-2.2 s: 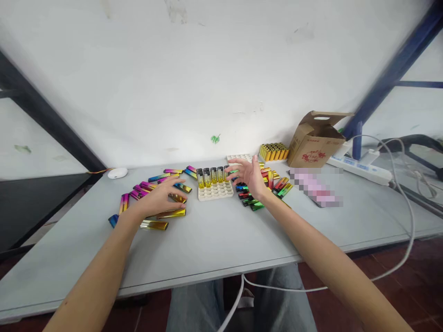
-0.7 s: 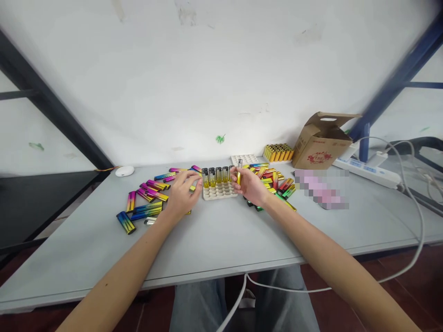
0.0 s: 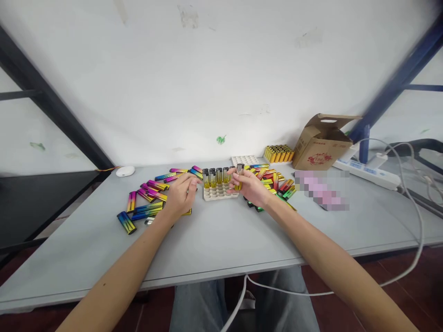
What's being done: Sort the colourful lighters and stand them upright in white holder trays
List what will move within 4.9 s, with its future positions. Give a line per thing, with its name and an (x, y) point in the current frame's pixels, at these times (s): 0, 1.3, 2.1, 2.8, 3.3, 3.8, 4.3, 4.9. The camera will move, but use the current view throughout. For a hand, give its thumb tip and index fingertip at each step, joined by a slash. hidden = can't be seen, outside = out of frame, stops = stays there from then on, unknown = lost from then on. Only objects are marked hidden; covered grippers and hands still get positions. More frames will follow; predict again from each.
silver and gold lighter: (238, 177) (242, 180) (236, 183) (229, 179) (225, 179) (228, 180) (219, 178) (219, 178)
left hand: (195, 182)/(202, 185) (191, 180)/(198, 187) (192, 180)/(199, 189) (192, 180)/(198, 188) (193, 180)/(198, 188) (192, 179)/(198, 187) (169, 169)/(181, 173) (181, 175)/(184, 175)
right hand: (234, 175)/(230, 174) (240, 172)/(243, 182) (242, 168)/(230, 179) (229, 177)/(224, 175) (225, 182)/(220, 174) (224, 181)/(222, 174) (229, 182)/(225, 167) (187, 230)/(180, 213)

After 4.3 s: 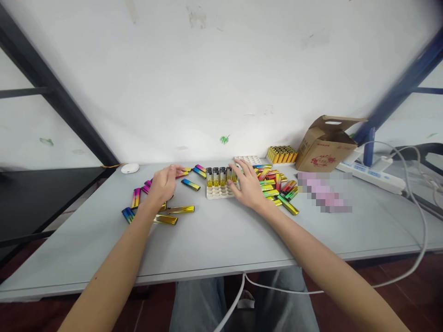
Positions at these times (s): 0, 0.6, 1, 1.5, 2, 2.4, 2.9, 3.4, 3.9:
silver and gold lighter: (180, 210) (185, 209) (202, 209) (234, 174) (244, 174) (244, 174) (240, 174) (237, 176) (234, 177)
left hand: (173, 166)/(184, 171) (185, 173)/(187, 173) (187, 173)/(188, 174) (186, 172)/(189, 177) stops
right hand: (232, 181)/(229, 166) (190, 227)/(183, 210) (199, 214)/(196, 206) (234, 162)/(231, 168) (247, 157)/(247, 178) (244, 162)/(246, 179) (240, 165)/(242, 178) (236, 166)/(239, 179) (241, 160)/(229, 173)

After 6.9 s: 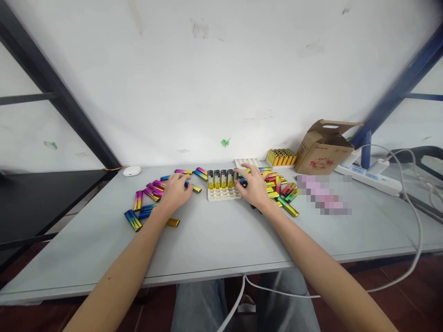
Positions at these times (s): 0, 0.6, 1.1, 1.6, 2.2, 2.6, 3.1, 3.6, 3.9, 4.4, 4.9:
left hand: (190, 183)/(192, 180) (182, 179)/(179, 174) (189, 183)/(191, 180) (195, 186)/(196, 181) (198, 187)/(199, 184) (199, 187)/(199, 183) stops
right hand: (238, 180)/(235, 172) (243, 176)/(241, 166) (243, 176)/(241, 168) (257, 174)/(248, 164) (260, 174)/(251, 161) (259, 174)/(250, 164) (279, 167)/(273, 155) (280, 172)/(271, 171) (272, 175)/(265, 175) (290, 164)/(283, 160) (273, 173)/(270, 170)

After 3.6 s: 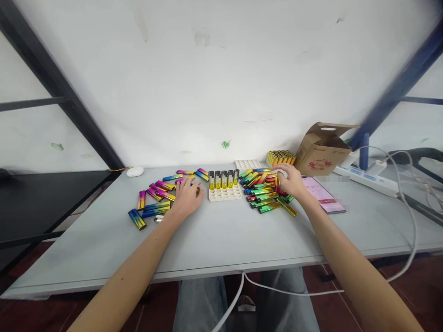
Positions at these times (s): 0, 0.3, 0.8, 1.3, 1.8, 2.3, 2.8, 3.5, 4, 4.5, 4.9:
silver and gold lighter: (160, 219) (160, 219) (160, 219) (160, 219) (160, 219) (160, 219) (160, 219) (169, 220) (193, 182) (220, 185) (218, 182)
left hand: (201, 189)/(201, 186) (201, 189)/(200, 185) (202, 189)/(202, 185) (202, 189)/(202, 187) (203, 190)/(202, 187) (203, 190)/(203, 187) (204, 191)/(206, 189) (176, 225)/(183, 212) (200, 187)/(204, 176) (223, 188)/(220, 168) (222, 184)/(209, 162)
right hand: (279, 173)/(271, 172) (271, 176)/(265, 176) (289, 165)/(282, 161) (272, 174)/(270, 171) (268, 177)/(264, 177) (259, 181)/(252, 179) (257, 183)/(253, 184) (257, 182)/(254, 185) (257, 182)/(253, 183) (243, 183)/(234, 176) (221, 191)/(215, 174)

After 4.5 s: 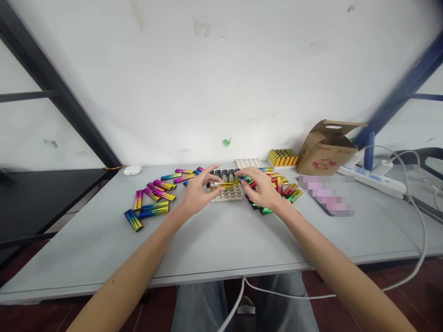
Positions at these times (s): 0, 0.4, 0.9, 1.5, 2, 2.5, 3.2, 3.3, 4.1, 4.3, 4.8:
silver and gold lighter: (220, 184) (218, 182) (244, 173) (249, 178) (251, 177) (250, 178) (247, 179) (246, 178) (246, 172) (242, 176) (240, 179)
left hand: (223, 188)/(220, 167) (222, 184)/(208, 161) (203, 176)/(204, 166) (201, 175)/(207, 172) stops
right hand: (244, 183)/(235, 176) (221, 192)/(215, 173) (244, 182)/(239, 178) (248, 163)/(250, 180) (250, 165)/(254, 180) (248, 169)/(251, 180) (248, 165)/(245, 180) (252, 161)/(242, 177) (244, 168)/(244, 172) (242, 173)/(242, 171) (241, 179)/(237, 174)

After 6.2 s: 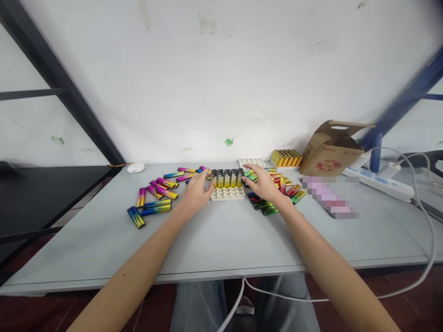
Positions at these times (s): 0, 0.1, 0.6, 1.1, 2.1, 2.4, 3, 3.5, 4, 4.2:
left hand: (212, 183)/(212, 169) (212, 184)/(212, 170) (212, 185)/(212, 180) (212, 187)/(212, 187) (187, 176)/(191, 172) (195, 182)/(198, 178) (203, 191)/(197, 177) (205, 192)/(197, 170) (193, 175)/(195, 171) (195, 177)/(195, 174)
right hand: (244, 178)/(242, 167) (244, 178)/(242, 170) (242, 182)/(241, 178) (255, 175)/(252, 175) (270, 182)/(256, 171) (270, 180)/(257, 169) (259, 179)/(254, 176) stops

